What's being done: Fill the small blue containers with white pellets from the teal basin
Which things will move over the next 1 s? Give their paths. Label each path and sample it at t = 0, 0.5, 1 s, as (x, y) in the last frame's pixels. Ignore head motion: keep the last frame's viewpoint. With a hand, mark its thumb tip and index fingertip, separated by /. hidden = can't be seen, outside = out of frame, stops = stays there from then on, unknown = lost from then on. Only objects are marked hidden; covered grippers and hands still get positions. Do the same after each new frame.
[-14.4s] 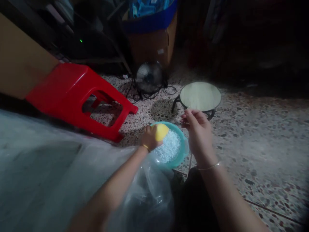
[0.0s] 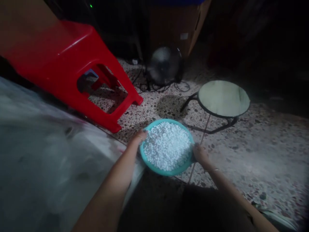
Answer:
teal basin of white pellets: (167, 147) (175, 158) (174, 157)
right hand: (192, 145)/(191, 146) (202, 159)/(201, 161) (202, 160)/(201, 161)

